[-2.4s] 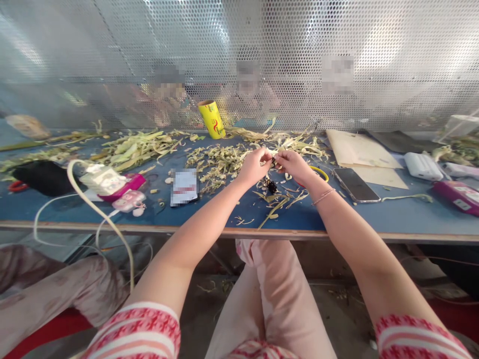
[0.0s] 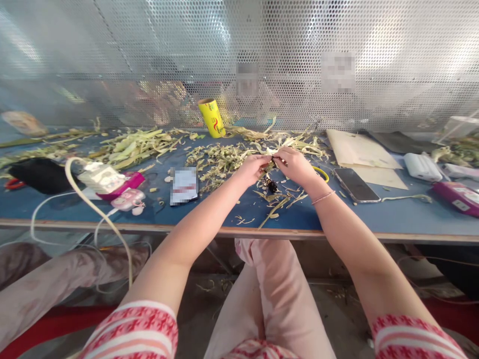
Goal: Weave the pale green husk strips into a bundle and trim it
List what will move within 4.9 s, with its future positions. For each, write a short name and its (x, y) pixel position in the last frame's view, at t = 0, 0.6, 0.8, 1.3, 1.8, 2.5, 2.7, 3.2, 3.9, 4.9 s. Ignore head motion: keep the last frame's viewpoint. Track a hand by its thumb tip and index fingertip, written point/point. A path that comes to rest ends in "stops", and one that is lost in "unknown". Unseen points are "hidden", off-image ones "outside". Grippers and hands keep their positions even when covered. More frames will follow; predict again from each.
small pale green husk bundle: (272, 160) (270, 161) (270, 159) (271, 156) (272, 154) (270, 155) (268, 153) (257, 148) (260, 153) (262, 158)
left hand: (273, 158)/(271, 159) (273, 156)/(266, 161) (270, 156)/(267, 158) (273, 161)/(272, 159) (273, 156)/(271, 158) (270, 151)/(268, 153) (266, 149)/(264, 152) (254, 144)/(254, 148) (257, 149)/(259, 152) (259, 150)/(258, 153)
right hand: (275, 159)/(270, 160) (275, 159)/(274, 165) (276, 158)/(272, 161) (278, 153)/(276, 156) (277, 153)/(274, 153) (269, 164)/(271, 165) (271, 161)/(275, 163) (269, 158)/(284, 167) (264, 180)/(275, 184) (257, 179)/(272, 183)

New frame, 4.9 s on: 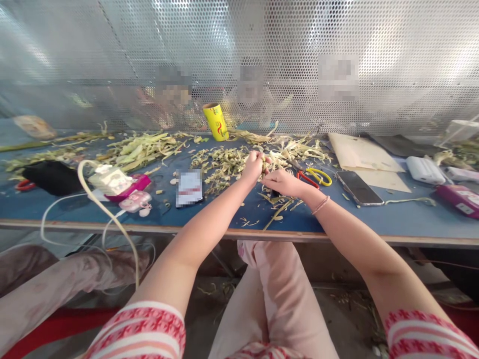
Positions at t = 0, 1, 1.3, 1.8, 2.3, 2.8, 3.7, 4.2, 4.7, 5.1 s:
small pale green husk bundle: (266, 161) (270, 161) (275, 156) stops
black cord with balled end: (275, 192) (276, 184) stops
left hand: (263, 153)/(262, 156) (277, 158)/(273, 161) (278, 155)/(272, 157) (273, 163)/(274, 157) (277, 164)/(276, 157) (278, 159)/(277, 156) (282, 163)/(279, 162) (279, 163)/(275, 166) (277, 163)/(274, 167) (276, 155)/(273, 161)
right hand: (262, 182)/(276, 186) (269, 165)/(274, 166) (274, 158)/(279, 162) (275, 153)/(280, 160) (279, 150)/(282, 157) (281, 149)/(286, 154) (282, 161)/(284, 160) (284, 163)/(283, 163) (280, 164)/(281, 166) (281, 159)/(279, 159)

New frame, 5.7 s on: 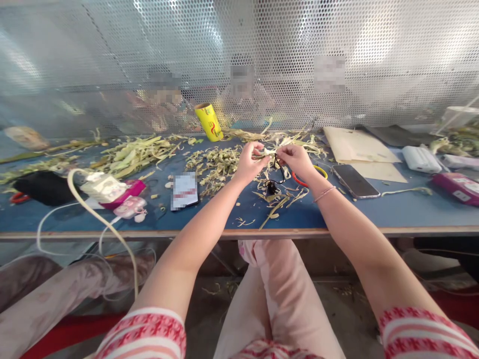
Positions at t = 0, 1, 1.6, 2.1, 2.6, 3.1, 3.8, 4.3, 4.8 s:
small pale green husk bundle: (268, 153) (270, 154) (270, 156) (270, 158) (270, 158) (252, 151) stops
black cord with balled end: (275, 177) (274, 177) (273, 176) (272, 176) (272, 176) (265, 176) stops
scissors with red and yellow handles: (308, 176) (308, 176) (308, 176) (308, 176) (308, 176) (303, 174) (299, 157) (289, 152) (296, 155)
left hand: (271, 157)/(264, 149) (270, 164)/(270, 164) (269, 156)/(267, 155) (273, 160)/(268, 155) (274, 160)/(269, 156) (255, 146)/(250, 146) (254, 153)/(251, 149) stops
right hand: (274, 153)/(278, 156) (273, 156)/(277, 162) (274, 157)/(274, 154) (274, 157)/(275, 154) (273, 158)/(275, 156) (303, 175)/(306, 166) (295, 156)/(306, 154) (288, 156)/(287, 146) (285, 150)/(287, 155)

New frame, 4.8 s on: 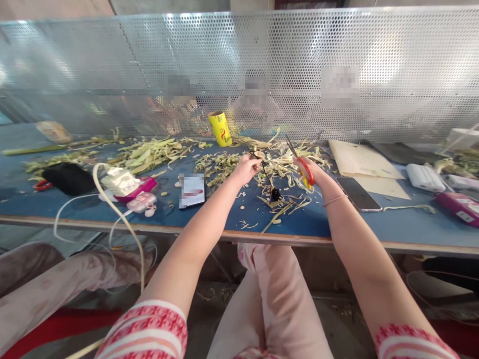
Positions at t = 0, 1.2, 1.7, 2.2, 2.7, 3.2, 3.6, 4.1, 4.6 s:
scissors with red and yellow handles: (301, 165) (317, 152) (316, 154) (316, 150) (317, 149) (318, 148) (299, 158) (296, 161) (293, 162)
left hand: (263, 161)/(260, 155) (263, 157)/(259, 159) (266, 163)/(261, 160) (266, 163)/(261, 161) (267, 163)/(262, 161) (261, 164)/(260, 157) (262, 157)/(262, 158) (259, 151)/(259, 159) (260, 151)/(265, 158)
right hand: (291, 160)/(293, 164) (303, 145)/(309, 144) (309, 139)/(302, 149) (334, 135)/(307, 142) (330, 135)/(310, 139) (307, 144)/(309, 142) (295, 161)/(295, 152) (295, 168)/(290, 157) (288, 170)/(286, 158)

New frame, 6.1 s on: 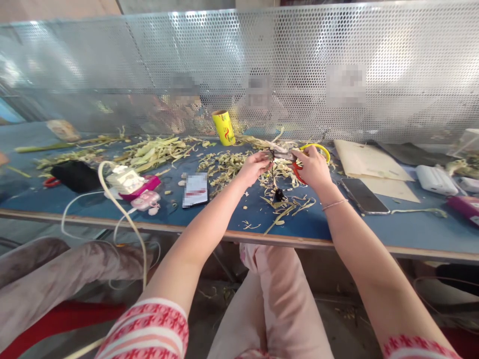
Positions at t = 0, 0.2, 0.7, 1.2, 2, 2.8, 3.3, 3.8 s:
right hand: (291, 164)/(291, 151) (291, 164)/(291, 151) (293, 164)/(291, 152) (297, 165)/(293, 153) (295, 164)/(292, 152) (296, 164)/(290, 152) (299, 168)/(292, 157) (298, 170)/(292, 164)

